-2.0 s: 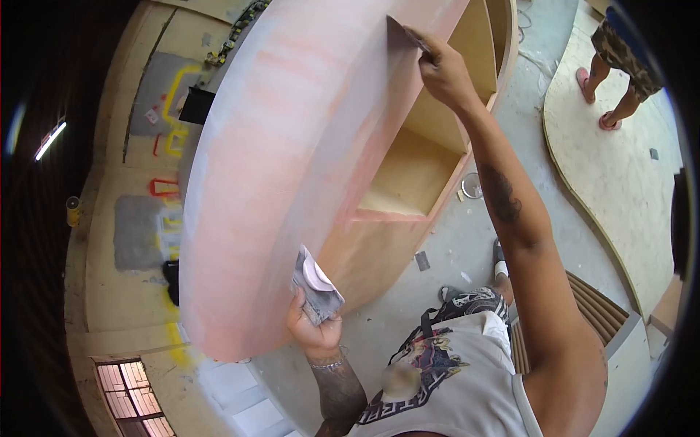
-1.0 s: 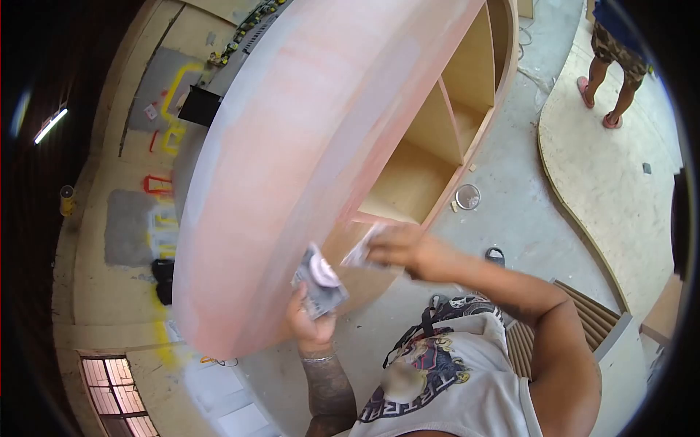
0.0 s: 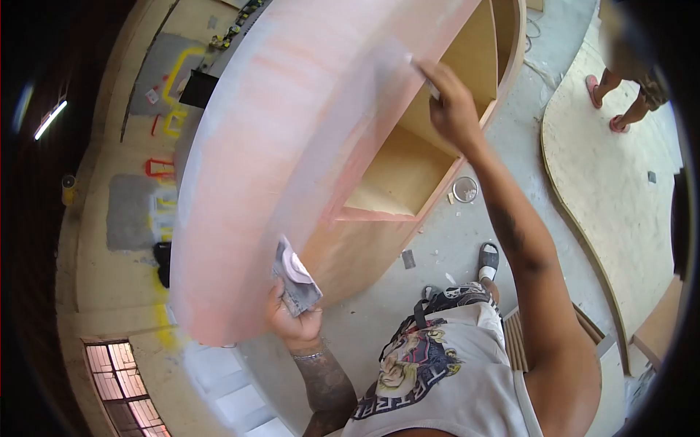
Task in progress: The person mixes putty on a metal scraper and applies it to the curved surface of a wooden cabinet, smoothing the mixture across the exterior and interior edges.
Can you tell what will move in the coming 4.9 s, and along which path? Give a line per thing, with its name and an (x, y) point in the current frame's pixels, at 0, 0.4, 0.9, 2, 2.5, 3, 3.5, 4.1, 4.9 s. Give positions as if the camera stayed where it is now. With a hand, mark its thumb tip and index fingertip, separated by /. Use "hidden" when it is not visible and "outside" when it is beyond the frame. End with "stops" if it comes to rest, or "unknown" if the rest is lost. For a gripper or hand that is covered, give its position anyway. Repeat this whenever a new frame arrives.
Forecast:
metal putty scraper: (407, 63) (357, 123) (340, 221) (371, 105) (330, 224) (404, 75) (333, 209) (400, 181) (331, 237)
metal putty scraper: (296, 277) (291, 284) (298, 274) (310, 278) (310, 271) (307, 278) (306, 278) (303, 273) (304, 284)
left hand: (274, 281)/(281, 265) (274, 288)/(281, 270) (276, 279)/(285, 261) (292, 279)/(296, 264) (288, 273)/(296, 255) (289, 278)/(292, 264) (285, 281)/(291, 264) (280, 269)/(289, 256) (286, 289)/(292, 273)
right hand: (438, 95)/(416, 63) (369, 145)/(356, 117) (365, 243)/(340, 232) (384, 126)/(370, 95) (348, 235)/(331, 214) (420, 96)/(408, 68) (339, 226)/(328, 206) (424, 198)/(401, 181) (353, 252)/(331, 232)

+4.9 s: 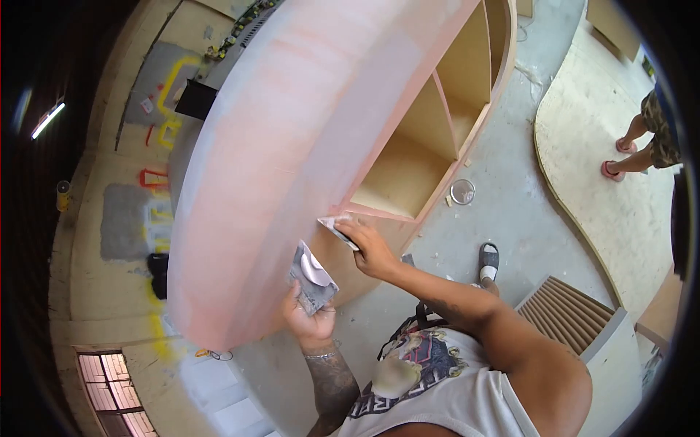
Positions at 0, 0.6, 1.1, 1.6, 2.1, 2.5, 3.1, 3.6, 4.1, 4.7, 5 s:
metal putty scraper: (338, 231) (404, 261) (410, 222) (420, 173) (472, 44) outside (437, 12) (425, 86) outside (392, 82) (448, 96)
metal putty scraper: (312, 279) (355, 241) (393, 233) (360, 208) (359, 183) (419, 169) (410, 163) (397, 154) (397, 123) (384, 142) (380, 122)
left hand: (294, 284)/(299, 268) (362, 280)/(352, 254) (369, 233)/(387, 217) (338, 200)/(355, 184) (330, 176)/(341, 162) (396, 163)/(403, 155) (388, 157)/(393, 149) (374, 145)/(383, 134) (375, 115)/(383, 108) (361, 137)/(370, 126) (356, 114)/(366, 104)
right hand: (360, 247)/(339, 226) (421, 239)/(402, 242) (464, 249)/(427, 220) (465, 205)/(426, 185) (499, 62)/(467, 32) outside (446, 30)/(439, 3) (458, 122)/(433, 80) outside (415, 109)/(392, 71) (479, 116)/(451, 95)

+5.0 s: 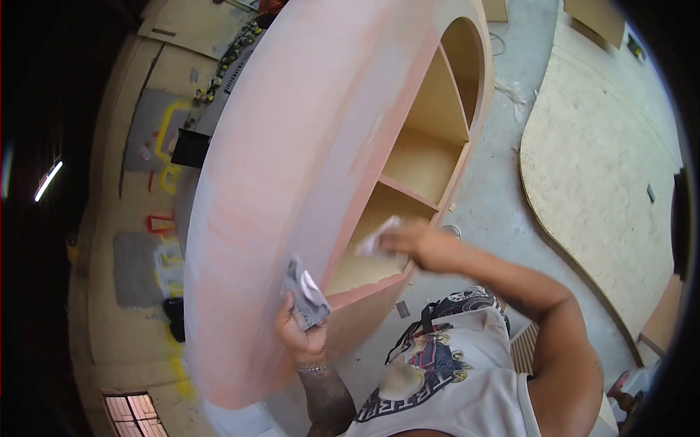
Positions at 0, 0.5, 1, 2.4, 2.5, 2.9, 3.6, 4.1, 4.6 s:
metal putty scraper: (377, 239) (363, 112) (401, 63) (442, 120) (433, 79) (390, 106) (379, 132) (381, 224) (429, 67)
metal putty scraper: (306, 295) (326, 291) (324, 297) (398, 245) (400, 253) (379, 272) (365, 280) (350, 272) (354, 258)
left hand: (286, 294)/(294, 277) (304, 292)/(312, 278) (304, 298)/(311, 283) (387, 261)/(400, 242) (392, 269)/(399, 248) (382, 280)/(380, 263) (363, 291)/(359, 278) (331, 275)/(340, 260) (333, 258)/(343, 242)
right hand: (414, 249)/(378, 243) (378, 129)/(361, 106) (418, 80)/(400, 53) (459, 125)/(448, 115) (443, 90)/(432, 64) (404, 126)/(390, 97) (394, 149)/(378, 126) (397, 250)/(376, 223) (450, 87)/(433, 56)

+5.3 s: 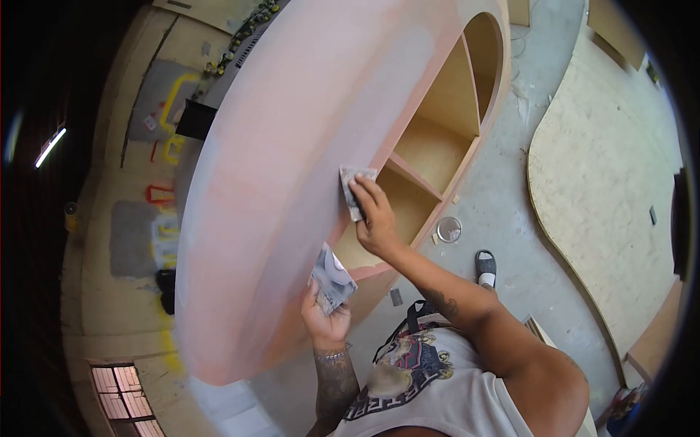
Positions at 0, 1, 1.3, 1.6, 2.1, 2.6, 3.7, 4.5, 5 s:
metal putty scraper: (357, 189) (457, 80) (405, 73) (440, 55) (359, 120) (334, 230) (350, 220) (438, 258) (502, 177)
metal putty scraper: (331, 280) (410, 239) (404, 231) (392, 226) (323, 261) (337, 273) (346, 271) (335, 221) (402, 152)
left hand: (311, 281)/(318, 265) (398, 256)/(408, 239) (400, 243)/(398, 227) (391, 236)/(387, 222) (296, 277)/(299, 256) (316, 273)/(327, 251) (330, 274)/(338, 253) (321, 231)/(321, 216) (380, 160)/(382, 141)
right hand: (364, 211)/(353, 183) (466, 90)/(457, 68) (416, 95)/(405, 63) (455, 74)/(440, 40) (368, 149)/(359, 108) (380, 248)/(336, 231) (397, 241)/(347, 219) (444, 241)/(434, 233) (495, 143)/(484, 149)

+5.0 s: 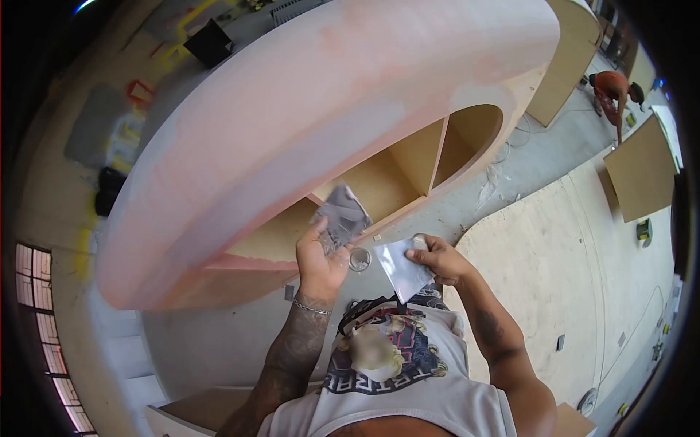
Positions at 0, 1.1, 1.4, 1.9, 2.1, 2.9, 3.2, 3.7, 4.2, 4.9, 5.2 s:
metal putty scraper: (405, 268) (437, 176) (400, 219) (459, 216) (499, 149) (481, 98) (452, 111) (456, 110) (446, 109) (476, 192) (509, 81)
metal putty scraper: (340, 220) (375, 242) (371, 229) (430, 198) (419, 227) (390, 232) (376, 235) (386, 227) (382, 215) (447, 187) (401, 227)
left hand: (322, 219)/(332, 203) (347, 229)/(361, 228) (354, 223)/(368, 216) (428, 237)/(445, 210) (403, 245)/(421, 231) (388, 243)/(383, 228) (374, 246)/(368, 235) (380, 235)/(376, 223) (368, 213)/(373, 203) (443, 217)/(457, 199) (389, 240)/(399, 224)
right hand: (413, 244)/(405, 240) (455, 184)/(451, 171) (429, 248)/(411, 240) (478, 197)/(452, 195) (517, 161)/(511, 143) (489, 121)/(493, 96) (454, 132)/(457, 108) (457, 129)/(463, 105) (449, 129)/(450, 106) (492, 191)/(477, 180) (510, 95)/(508, 79)

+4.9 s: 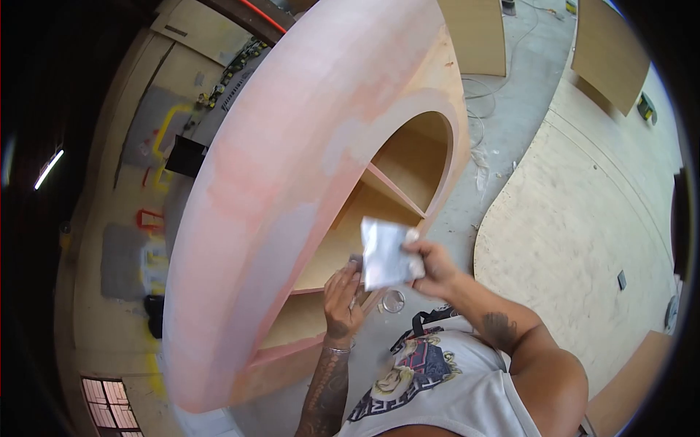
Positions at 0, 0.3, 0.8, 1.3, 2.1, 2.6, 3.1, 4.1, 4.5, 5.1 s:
metal putty scraper: (389, 253) (382, 97) (354, 146) (313, 194) (292, 219) (393, 279) (398, 117) (321, 250) (373, 266) (417, 252)
metal putty scraper: (355, 265) (355, 300) (343, 292) (324, 305) (313, 310) (309, 291) (353, 301) (329, 288) (317, 292) (356, 278)
left hand: (365, 292)/(367, 273) (348, 315)/(351, 299) (344, 297)/(341, 285) (319, 313)/(323, 307) (298, 317)/(301, 304) (292, 301)/(291, 283) (338, 298)/(348, 294) (320, 286)/(327, 276) (300, 294)/(305, 278) (338, 277)/(344, 265)
right hand: (405, 243)/(389, 238) (392, 113)/(381, 96) (382, 162)/(364, 135) (323, 214)/(311, 183) (310, 233)/(292, 208) (403, 288)/(390, 268) (404, 131)/(397, 119) (357, 264)/(322, 249) (385, 258)/(379, 256) (424, 230)/(415, 242)

